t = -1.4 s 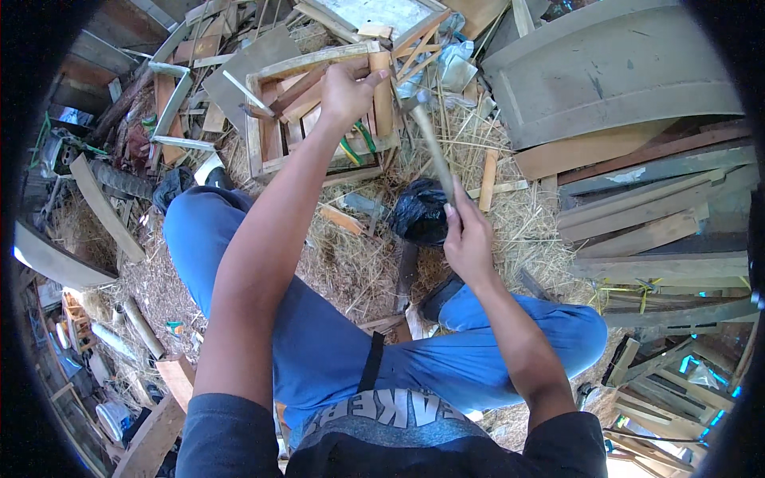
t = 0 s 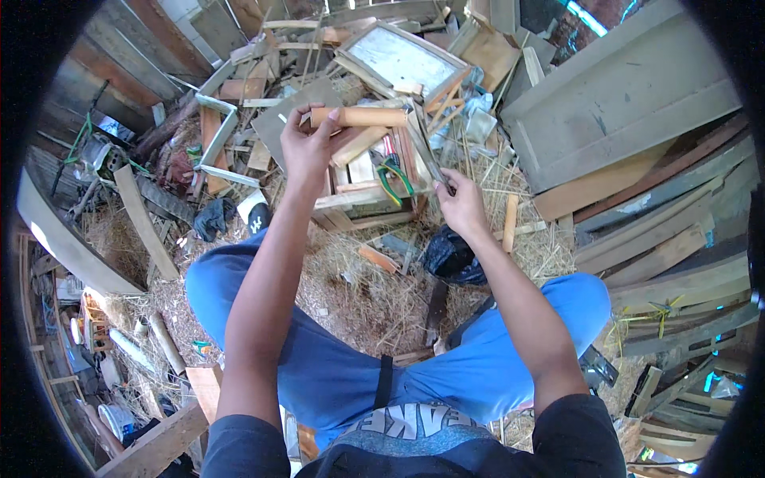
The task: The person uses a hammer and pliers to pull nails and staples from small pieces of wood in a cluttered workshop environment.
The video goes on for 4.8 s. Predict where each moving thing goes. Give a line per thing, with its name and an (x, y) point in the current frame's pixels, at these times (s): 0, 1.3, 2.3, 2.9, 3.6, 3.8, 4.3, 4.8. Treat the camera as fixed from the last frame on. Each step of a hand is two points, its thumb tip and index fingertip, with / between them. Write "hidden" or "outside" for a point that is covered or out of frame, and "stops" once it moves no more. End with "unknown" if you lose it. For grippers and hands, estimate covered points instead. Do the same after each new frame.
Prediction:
hammer with a long pale handle: (423, 148) (413, 164) stops
pliers with green and yellow handles: (392, 174) (434, 157) (468, 198) (470, 204) (469, 211) (468, 210) (470, 209) (451, 206)
short reddish-brown wood piece: (359, 117) (333, 101) (416, 133) (412, 136) (407, 137) (408, 138) (414, 141) (416, 137)
left hand: (336, 108)/(323, 103) (335, 114)/(330, 92) (416, 142)/(423, 110) (416, 142)/(420, 108) (418, 147)/(419, 112) (416, 147)/(417, 116) (417, 148)/(420, 128) (419, 144)/(417, 117)
right hand: (437, 180)/(440, 169) (445, 156)/(439, 165) (471, 187)/(443, 169) (482, 188)/(438, 166) (479, 193)/(443, 183) (476, 190)/(434, 186) (482, 195)/(438, 180) (444, 206)/(428, 189)

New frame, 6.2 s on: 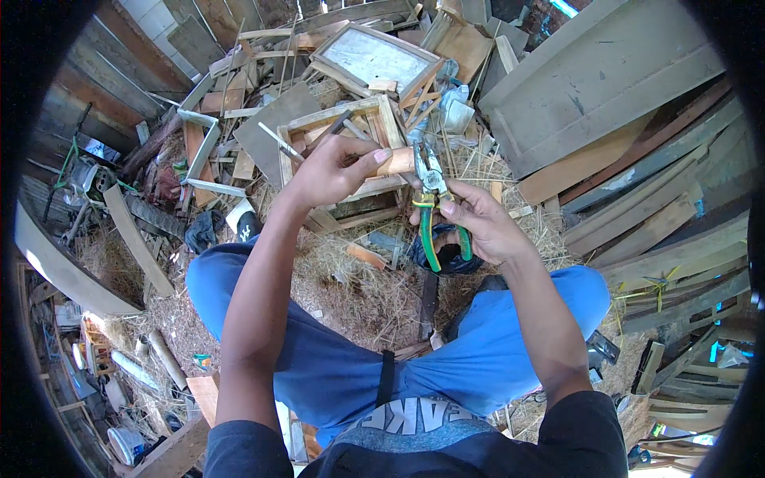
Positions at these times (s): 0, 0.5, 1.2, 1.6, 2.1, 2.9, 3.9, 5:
pliers with green and yellow handles: (434, 203) (439, 205) (436, 200) (433, 201) (444, 187) (451, 188) (432, 194) (434, 201)
short reddish-brown wood piece: (387, 163) (390, 167) (387, 166) (395, 171) (391, 156) (400, 161) (405, 175) (403, 188)
left hand: (389, 154)/(374, 169) (390, 154)/(369, 180) (387, 156)/(375, 164) (394, 161)/(384, 161) (386, 149)/(372, 156) (395, 153)/(387, 168) (402, 165)/(393, 177) (402, 183)/(390, 193)
right hand: (440, 199)/(417, 185) (439, 208)/(414, 201) (432, 200)/(424, 186) (433, 205)/(415, 189) (447, 181)/(428, 173) (464, 169)/(443, 156) (435, 194)/(422, 189) (403, 213)/(415, 219)

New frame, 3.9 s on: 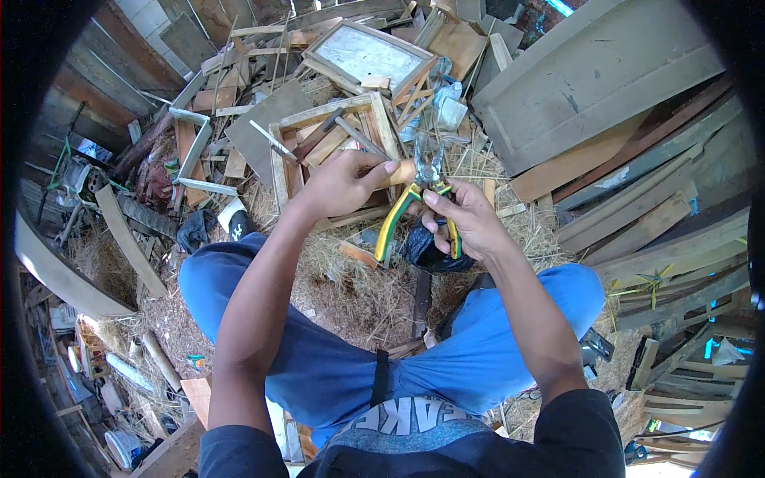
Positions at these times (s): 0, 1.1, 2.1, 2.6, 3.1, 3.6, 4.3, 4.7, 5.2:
pliers with green and yellow handles: (424, 192) (427, 200) (373, 171) (362, 174) (364, 171) (372, 169) (382, 174) (412, 177) (430, 192)
short reddish-brown wood piece: (397, 173) (395, 186) (300, 176) (304, 173) (310, 171) (320, 160) (313, 147) (334, 125) (348, 131)
left hand: (394, 164)/(385, 175) (394, 181)/(382, 191) (297, 166)/(306, 163) (300, 164)/(310, 160) (305, 157)/(317, 162) (318, 136)/(328, 146) (306, 113)/(323, 134) (333, 104)/(332, 114) (358, 121)/(343, 113)
right hand: (427, 192)/(414, 187) (396, 212)/(407, 217) (350, 173)/(358, 176) (346, 168)/(353, 175) (350, 168)/(356, 175) (360, 167)/(363, 171) (368, 165)/(373, 178) (401, 164)/(400, 180) (424, 180)/(407, 181)

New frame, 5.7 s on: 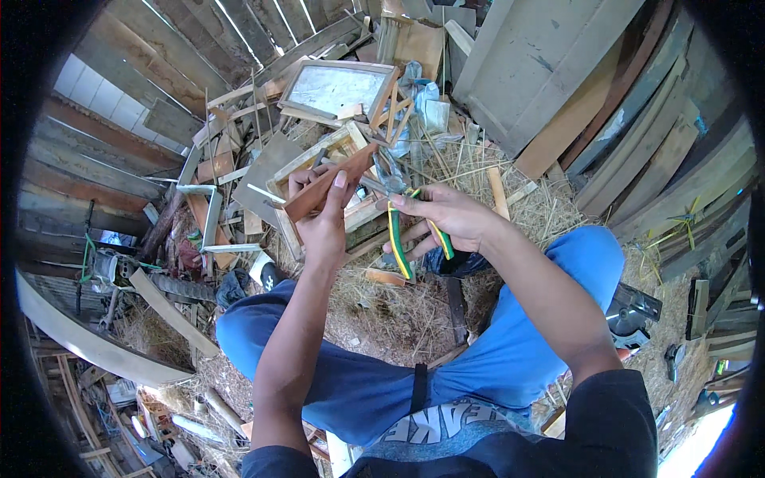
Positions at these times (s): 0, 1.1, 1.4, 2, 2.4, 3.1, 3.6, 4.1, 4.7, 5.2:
pliers with green and yellow handles: (405, 208) (404, 210) (405, 209) (399, 214) (402, 212) (398, 237) (370, 231) (380, 205) (358, 209) (359, 218)
short reddish-brown wood piece: (331, 183) (335, 192) (324, 186) (316, 180) (322, 188) (327, 203) (297, 200) (280, 205) (274, 213) (273, 212)
left hand: (342, 174)/(320, 176) (348, 185)/(326, 189) (333, 176)/(315, 179) (313, 173)/(303, 168) (322, 181)/(314, 170) (290, 168)/(311, 188) (270, 165)/(281, 198) (242, 184)/(255, 207) (234, 194)/(249, 220) (233, 197)/(247, 220)
right hand: (391, 193)/(386, 208) (396, 176)/(383, 213) (397, 178)/(387, 212) (394, 208)/(374, 221) (401, 202)/(377, 213) (396, 258)/(378, 261) (348, 251)/(360, 253) (356, 218)/(369, 217) (336, 216)/(344, 217) (350, 223)/(349, 223)

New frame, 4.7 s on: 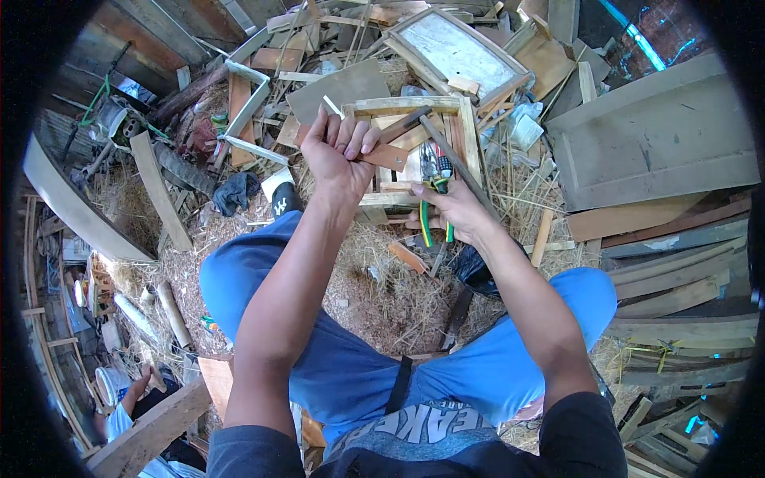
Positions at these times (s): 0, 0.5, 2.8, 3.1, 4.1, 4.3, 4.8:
hammer with a long pale handle: (452, 158) (452, 158) (452, 158) (452, 158) (452, 158) (452, 158) (496, 149)
pliers with green and yellow handles: (435, 188) (430, 196) (500, 216) (524, 209) (423, 175) (440, 193) (440, 193)
short reddish-brown wood piece: (359, 148) (357, 147) (426, 167) (407, 136) (362, 126) (361, 127) (414, 137)
left hand: (321, 101)/(325, 141) (316, 104)/(323, 140) (453, 139)/(447, 153) (366, 72)/(376, 127) (297, 85)/(345, 72) (299, 83)/(343, 73) (375, 76)/(408, 79)
right hand: (414, 184)/(417, 187) (423, 197)/(417, 195) (489, 208)/(484, 193) (508, 221)/(498, 197) (426, 168)/(432, 157) (456, 169)/(465, 155) (506, 185)/(514, 176)

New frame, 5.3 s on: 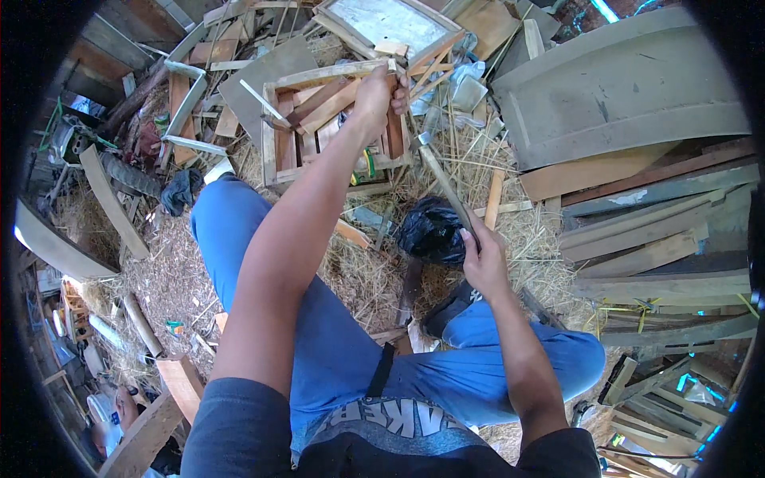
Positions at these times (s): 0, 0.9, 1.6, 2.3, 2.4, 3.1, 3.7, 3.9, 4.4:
hammer with a long pale handle: (446, 185) (444, 176) (436, 174) (426, 177) (436, 171) (438, 173) (435, 180) (443, 178) (449, 173)
short reddish-brown wood piece: (393, 114) (399, 121) (396, 122) (390, 126) (393, 126) (375, 120) (376, 138) stops
left hand: (382, 60)/(403, 81) (399, 67)/(412, 83) (395, 66)/(407, 82) (387, 68)/(401, 85) (388, 68)/(401, 84) (349, 57)/(359, 85) (372, 131)/(372, 123) (370, 145)/(368, 135) (369, 144)/(364, 135)
right hand: (467, 227)/(468, 202) (458, 229)/(461, 202) (453, 228)/(457, 202) (446, 228)/(453, 204) (449, 226)/(458, 201) (447, 221)/(450, 204) (447, 227)/(452, 202) (456, 225)/(464, 191) (458, 221)/(467, 188)

